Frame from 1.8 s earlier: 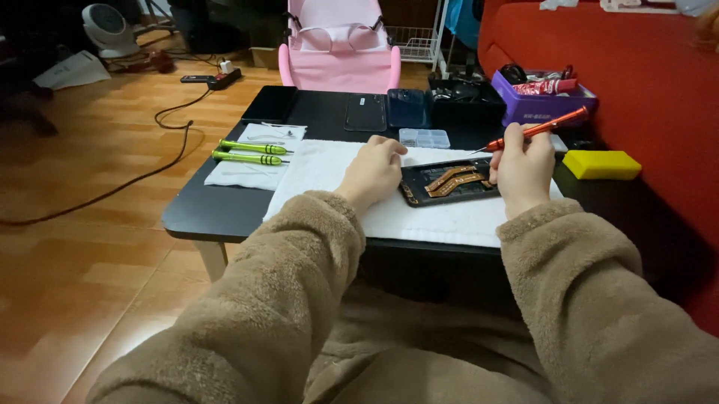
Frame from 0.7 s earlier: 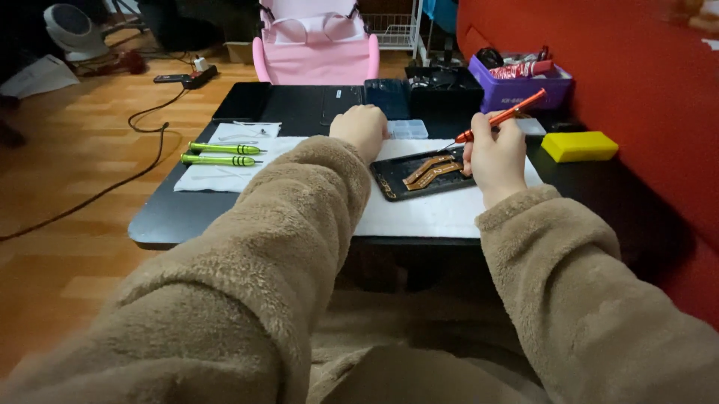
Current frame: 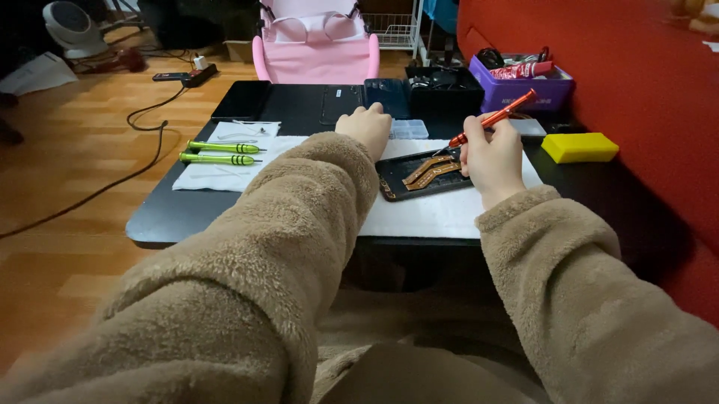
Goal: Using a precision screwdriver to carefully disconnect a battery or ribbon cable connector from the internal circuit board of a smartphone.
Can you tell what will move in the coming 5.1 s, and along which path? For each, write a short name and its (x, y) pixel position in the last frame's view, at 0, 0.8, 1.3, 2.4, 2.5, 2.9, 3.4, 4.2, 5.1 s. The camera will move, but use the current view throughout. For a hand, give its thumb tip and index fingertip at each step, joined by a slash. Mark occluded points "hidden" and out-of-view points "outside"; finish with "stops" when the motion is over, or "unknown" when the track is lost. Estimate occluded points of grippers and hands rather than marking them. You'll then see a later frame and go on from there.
red precision screwdriver: (489, 121) (488, 123) (489, 119) (496, 116) (495, 115) (482, 117) (467, 124) (464, 125) (461, 122)
left hand: (378, 134)/(386, 131) (377, 139)/(383, 128) (409, 144)/(408, 136) (388, 122)/(387, 119) (391, 127)/(389, 123) (404, 145)/(408, 138) (405, 142)/(409, 128) (407, 143)/(409, 133) (400, 146)/(414, 138)
right hand: (469, 123)/(465, 131) (467, 126)/(464, 131) (470, 119)/(467, 127) (482, 105)/(472, 121) (480, 106)/(473, 120) (461, 108)/(459, 119) (447, 117)/(447, 122) (442, 118)/(441, 122) (438, 121)/(444, 126)

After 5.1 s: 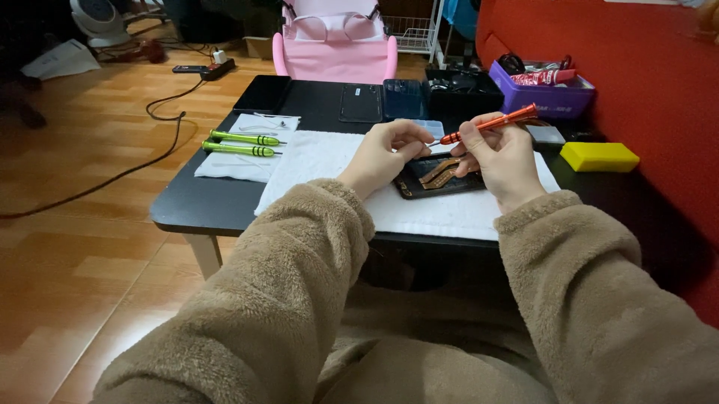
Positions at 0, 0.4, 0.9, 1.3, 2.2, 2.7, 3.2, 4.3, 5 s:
left hand: (420, 146)/(435, 139) (425, 157)/(437, 140) (429, 153)/(435, 140) (432, 154)/(432, 148) (430, 155)/(431, 151) (430, 158)/(432, 155) (430, 159)/(432, 155) (424, 155)/(428, 150) (424, 156)/(428, 152)
right hand: (461, 123)/(466, 128) (462, 123)/(466, 129) (469, 120)/(466, 127) (476, 116)/(466, 131) (466, 121)/(466, 127) (464, 122)/(467, 128) stops

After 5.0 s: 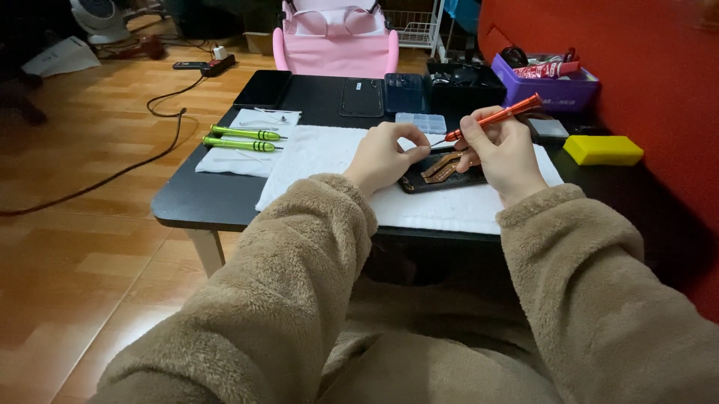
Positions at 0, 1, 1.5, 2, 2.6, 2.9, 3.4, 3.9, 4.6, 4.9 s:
red precision screwdriver: (488, 121) (488, 121) (488, 121) (491, 119) (491, 119) (493, 118) (464, 95) (431, 89) (424, 113) (424, 112)
left hand: (425, 150)/(429, 146) (426, 149)/(429, 147) (427, 148)/(429, 146) (429, 147)/(431, 145) (429, 148)/(431, 146) (432, 149)/(434, 146) (416, 149)/(418, 145) (368, 100)/(397, 148) (375, 106)/(415, 168) (408, 148)/(413, 133)
right hand: (462, 117)/(467, 124) (461, 118)/(463, 123) (460, 118)/(463, 125) (462, 117)/(466, 122) (463, 116)/(466, 123) (462, 115)/(467, 122) (429, 102)/(438, 109) (403, 102)/(414, 107) (408, 132)/(415, 139) (404, 132)/(415, 142)

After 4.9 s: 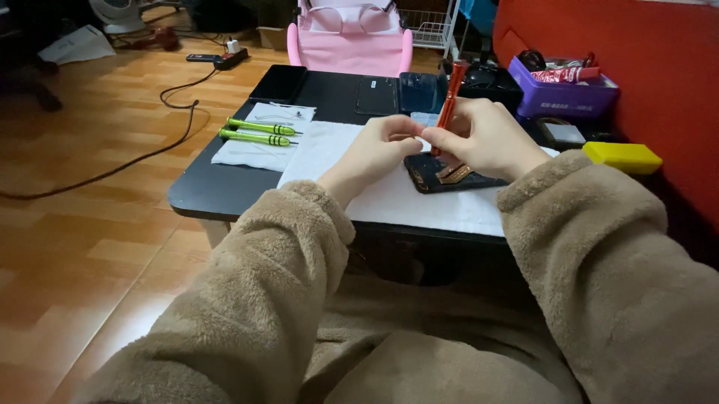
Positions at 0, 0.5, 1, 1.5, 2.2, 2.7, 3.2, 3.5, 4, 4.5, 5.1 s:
left hand: (426, 147)/(432, 132) (441, 151)/(437, 144) (456, 158)/(447, 148) (435, 144)/(439, 144) (443, 141)/(446, 141) (449, 150)/(442, 135) (437, 141)/(444, 138) (448, 156)/(442, 134) (436, 143)/(443, 139) (450, 153)/(439, 144) (457, 154)/(455, 142)
right hand: (425, 131)/(435, 141) (411, 127)/(437, 141) (433, 120)/(438, 121) (449, 109)/(433, 116) (436, 114)/(441, 124) (434, 120)/(448, 127) (435, 115)/(434, 124) (430, 123)/(446, 132) (438, 113)/(432, 124) (423, 125)/(450, 139) (436, 118)/(443, 128)

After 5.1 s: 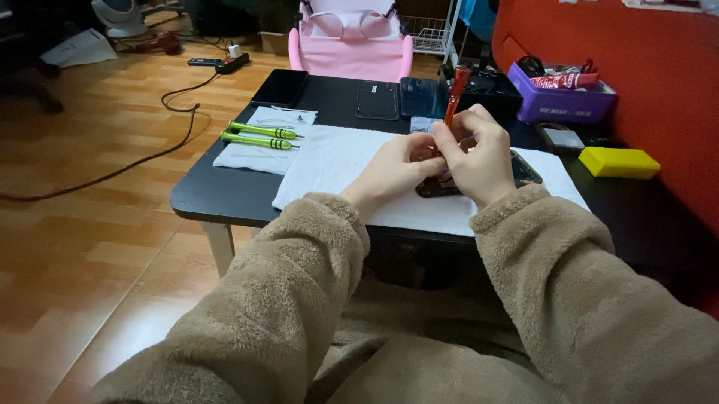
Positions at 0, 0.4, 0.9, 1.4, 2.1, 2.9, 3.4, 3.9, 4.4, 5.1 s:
red precision screwdriver: (449, 116) (451, 119) (448, 119) (445, 118) (455, 118) (447, 118) (449, 118) (450, 119) (449, 118) (547, 120)
left hand: (456, 160)/(454, 148) (447, 156)/(449, 152) (458, 165)/(457, 148) (445, 154)/(449, 152) (440, 152)/(447, 139) (443, 163)/(447, 148) (443, 153)/(441, 150) (457, 168)/(446, 150) (441, 153)/(444, 150) (401, 145)/(420, 134)
right hand: (435, 123)/(442, 134) (426, 128)/(444, 142) (436, 121)/(442, 135) (442, 119)/(434, 123) (434, 128)/(451, 137) (432, 126)/(441, 136) (437, 117)/(439, 132) (427, 129)/(447, 143) (443, 117)/(435, 131) (531, 99)/(521, 124)

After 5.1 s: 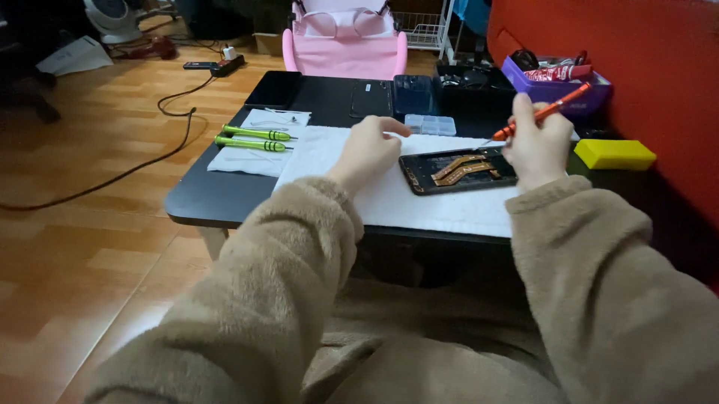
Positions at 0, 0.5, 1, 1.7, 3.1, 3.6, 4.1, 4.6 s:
red precision screwdriver: (537, 116) (537, 126) (590, 145) (585, 140) (549, 124) (544, 125) (519, 124) (497, 127)
opened black smartphone with orange ribbon cables: (461, 171) (461, 171) (461, 171) (461, 171) (461, 171) (458, 175) (424, 175) (424, 175)
left hand: (393, 145)/(411, 134) (405, 141)/(410, 138) (405, 133)/(410, 133) (399, 129)/(407, 122) (466, 120)/(471, 115) (464, 128)/(472, 122) (457, 125)/(467, 116) (469, 128)/(469, 128)
right hand: (520, 95)/(512, 120) (518, 112)/(511, 128) (587, 129)/(567, 137) (584, 125)/(562, 133) (543, 110)/(531, 121) (535, 116)/(537, 125) (504, 112)/(495, 129) (485, 119)/(478, 126)

